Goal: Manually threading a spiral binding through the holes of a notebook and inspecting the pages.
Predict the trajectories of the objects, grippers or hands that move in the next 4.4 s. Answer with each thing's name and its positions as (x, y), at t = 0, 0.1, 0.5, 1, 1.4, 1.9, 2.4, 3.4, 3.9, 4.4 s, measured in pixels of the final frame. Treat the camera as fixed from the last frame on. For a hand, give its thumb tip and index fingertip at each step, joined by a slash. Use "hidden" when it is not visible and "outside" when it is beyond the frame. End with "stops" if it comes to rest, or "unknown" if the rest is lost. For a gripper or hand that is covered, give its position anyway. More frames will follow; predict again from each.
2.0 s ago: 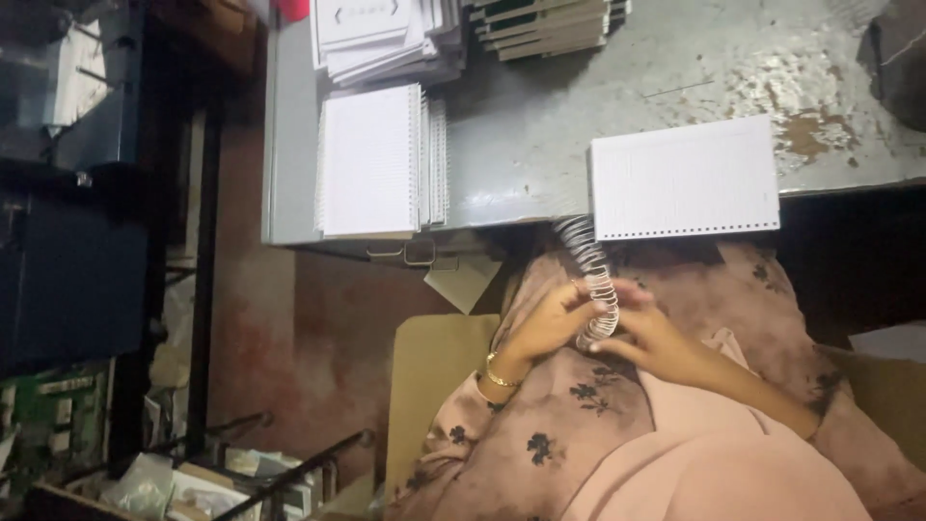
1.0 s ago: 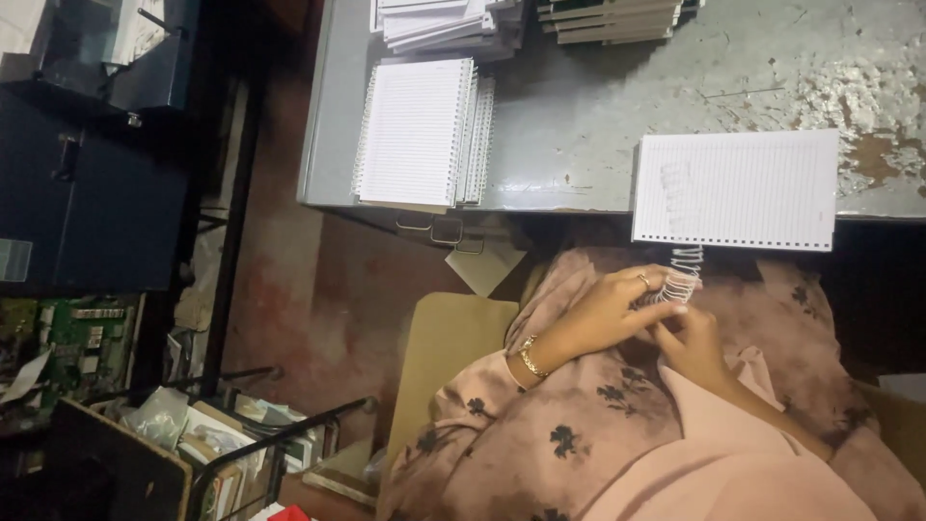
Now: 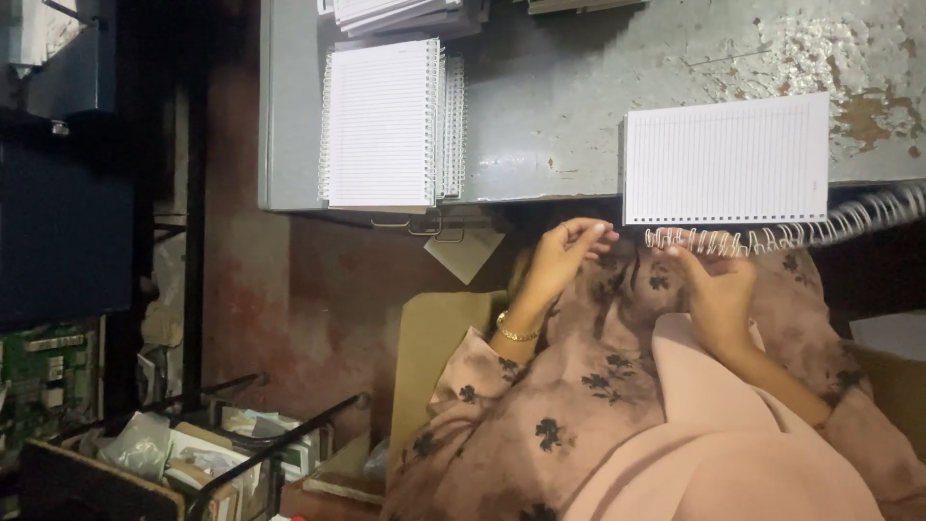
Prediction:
white spiral binding wire: (789, 234) (764, 230) (756, 215) (739, 209) (769, 235) outside outside outside outside outside
left hand: (601, 226)/(610, 224) (606, 226)/(613, 226) (611, 202)/(619, 218) (617, 207)/(621, 214) (616, 235)/(614, 241) outside outside outside outside (518, 124)/(525, 118)
right hand: (660, 245)/(675, 249) (662, 241)/(680, 239) (653, 232)/(669, 226) (648, 231)/(666, 224) (684, 240)/(709, 234) outside outside outside stops

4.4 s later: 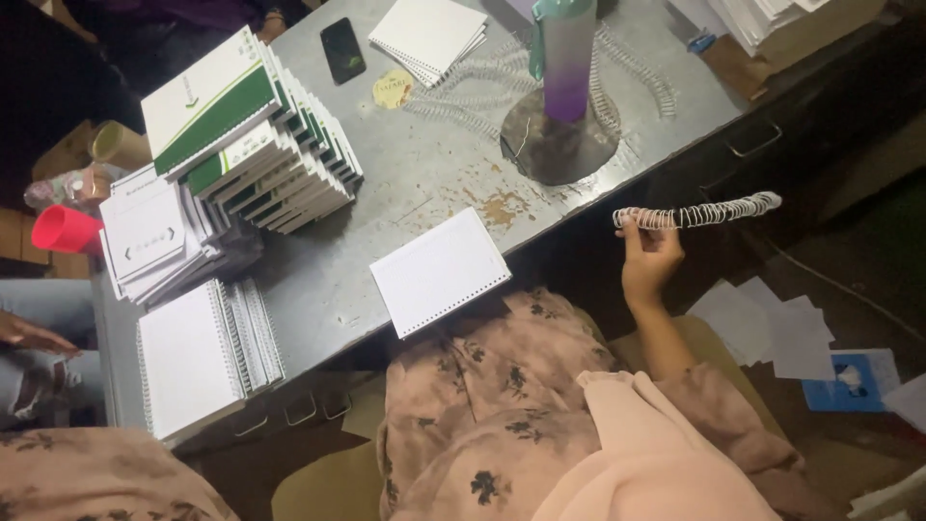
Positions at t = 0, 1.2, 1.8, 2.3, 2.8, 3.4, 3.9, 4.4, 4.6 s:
white spiral binding wire: (699, 214) (626, 249) (493, 301) (445, 304) (454, 301) (452, 303) (458, 303) stops
left hand: (241, 315)/(257, 307) (300, 319)/(322, 310) (407, 342)/(409, 335) (395, 332)/(413, 332) (394, 330)/(414, 329) (395, 331)/(409, 330) (398, 332)/(413, 335) (412, 330)/(419, 333) (415, 329)/(424, 333)
right hand: (627, 217)/(640, 216) (540, 273)/(550, 254) (455, 353)/(460, 337) (413, 338)/(416, 332) (415, 333)/(421, 338) (409, 336)/(412, 336) (413, 336)/(417, 340) (417, 335)/(423, 339) (419, 331)/(422, 338)

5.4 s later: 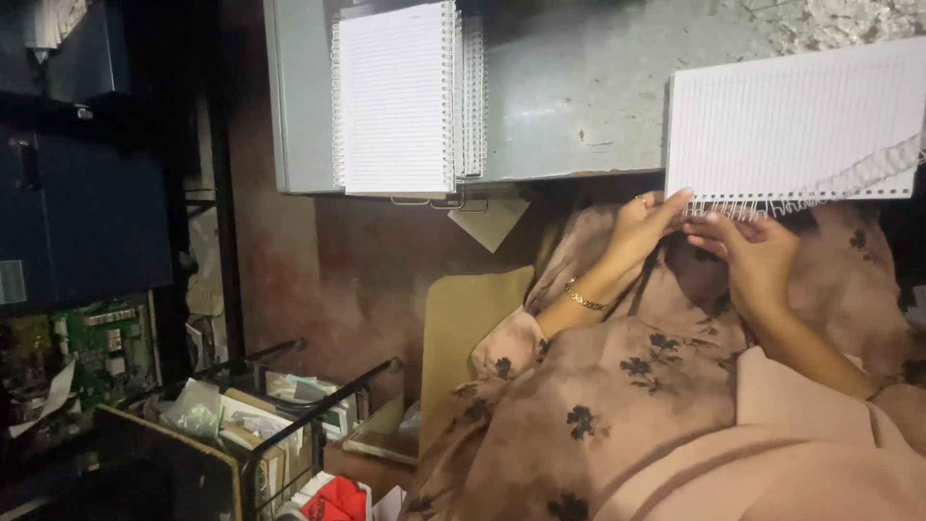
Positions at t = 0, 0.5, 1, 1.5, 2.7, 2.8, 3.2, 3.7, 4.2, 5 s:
left hand: (687, 193)/(685, 198) (687, 195)/(682, 199) (688, 192)/(681, 199) (688, 195)/(690, 211) (687, 193)/(684, 201) (684, 193)/(682, 203) (719, 201)/(722, 216) (727, 195)/(723, 218) (741, 201)/(727, 221) (748, 203)/(744, 210)
right hand: (710, 212)/(711, 226) (707, 211)/(705, 217) (705, 202)/(699, 219) (697, 201)/(681, 216) (697, 202)/(689, 218) (716, 203)/(705, 219) (735, 205)/(735, 220) (736, 202)/(726, 220) (767, 199)/(762, 212) (803, 196)/(796, 214)

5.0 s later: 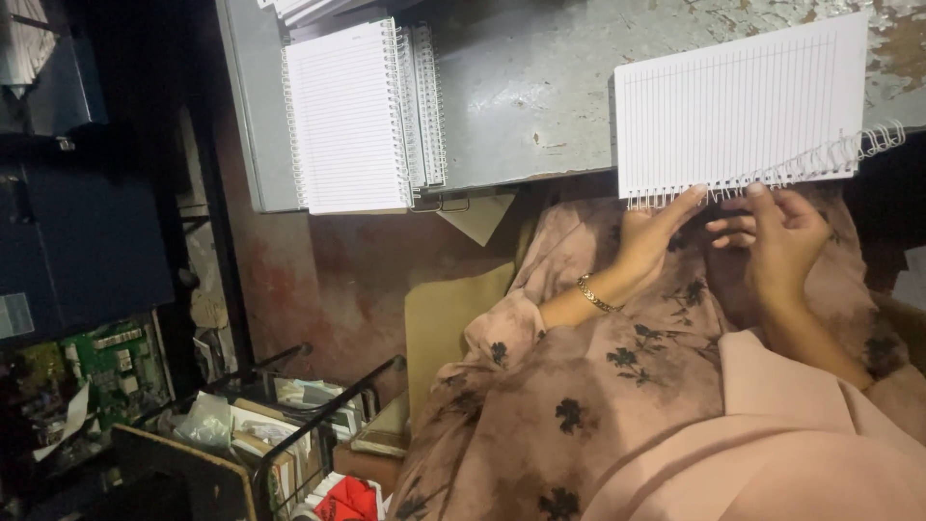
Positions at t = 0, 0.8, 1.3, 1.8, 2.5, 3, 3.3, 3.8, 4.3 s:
white spiral binding wire: (761, 181) (764, 188) (760, 190) (755, 192) (752, 190) (748, 189) (747, 190) (745, 188) (737, 188)
left hand: (700, 194)/(699, 200) (701, 192)/(698, 203) (698, 194)/(687, 212) (698, 192)/(695, 203) (716, 186)/(714, 193) (716, 186)/(705, 210) (714, 187)/(701, 212) (718, 187)/(703, 214) (745, 187)/(734, 205)
right hand: (753, 184)/(749, 202) (736, 192)/(734, 200) (720, 193)/(715, 205) (716, 191)/(711, 210) (746, 192)/(745, 202) (742, 192)/(738, 203) (738, 183)/(734, 204) (742, 189)/(745, 206) (758, 190)/(754, 199)

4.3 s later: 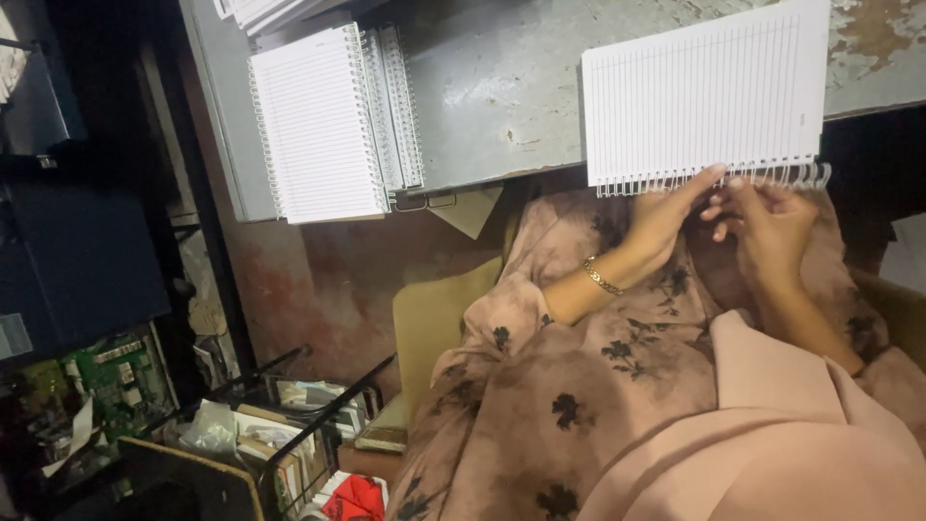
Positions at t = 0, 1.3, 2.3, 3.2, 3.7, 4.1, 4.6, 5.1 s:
white punched lined notebook: (705, 95) (704, 96) (692, 108) (692, 102) (694, 103) (692, 105) stops
white spiral binding wire: (712, 178) (702, 181) (695, 175) (694, 177) (692, 181) (690, 183) stops
left hand: (717, 178)/(708, 196) (736, 176)/(731, 198) (737, 174)/(725, 180) (737, 174)/(730, 191) (741, 174)/(732, 192) (745, 174)/(743, 180) (747, 178)/(742, 182) (739, 177)/(733, 177)
right hand: (733, 180)/(729, 188) (747, 182)/(745, 190) (758, 172)/(754, 183) (750, 176)/(753, 180) (750, 174)/(755, 185) (766, 185)/(769, 190) (760, 184)/(762, 187) (756, 181)/(764, 198)

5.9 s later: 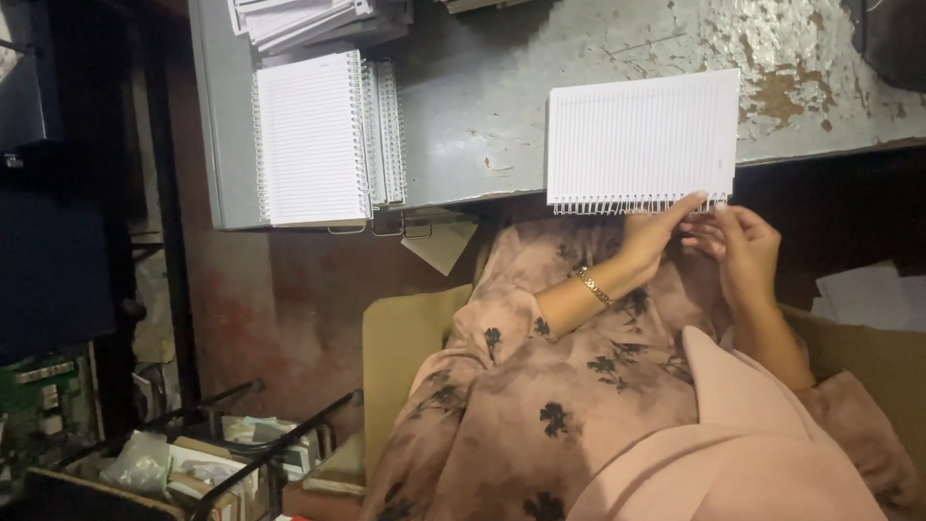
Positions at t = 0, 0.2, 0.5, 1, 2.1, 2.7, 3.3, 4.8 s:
white punched lined notebook: (642, 140) (642, 139) (641, 138) (646, 135) (647, 151) (659, 131) (627, 168) (633, 187)
white spiral binding wire: (639, 205) (639, 205) (637, 203) (642, 199) (644, 212) (661, 157) (551, 162) (564, 193)
left hand: (703, 199)/(690, 214) (703, 197)/(693, 210) (700, 196)/(692, 214) (706, 190)/(685, 214) (616, 193)/(648, 183) (619, 161)/(651, 138) (574, 192)/(579, 178) (562, 256)/(571, 247)
right hand: (716, 207)/(706, 216) (713, 203)/(706, 218) (712, 195)/(704, 211) (710, 196)/(704, 208) (770, 179)/(734, 190) (771, 191)/(719, 177) (663, 211)/(659, 184) (642, 229)/(665, 196)

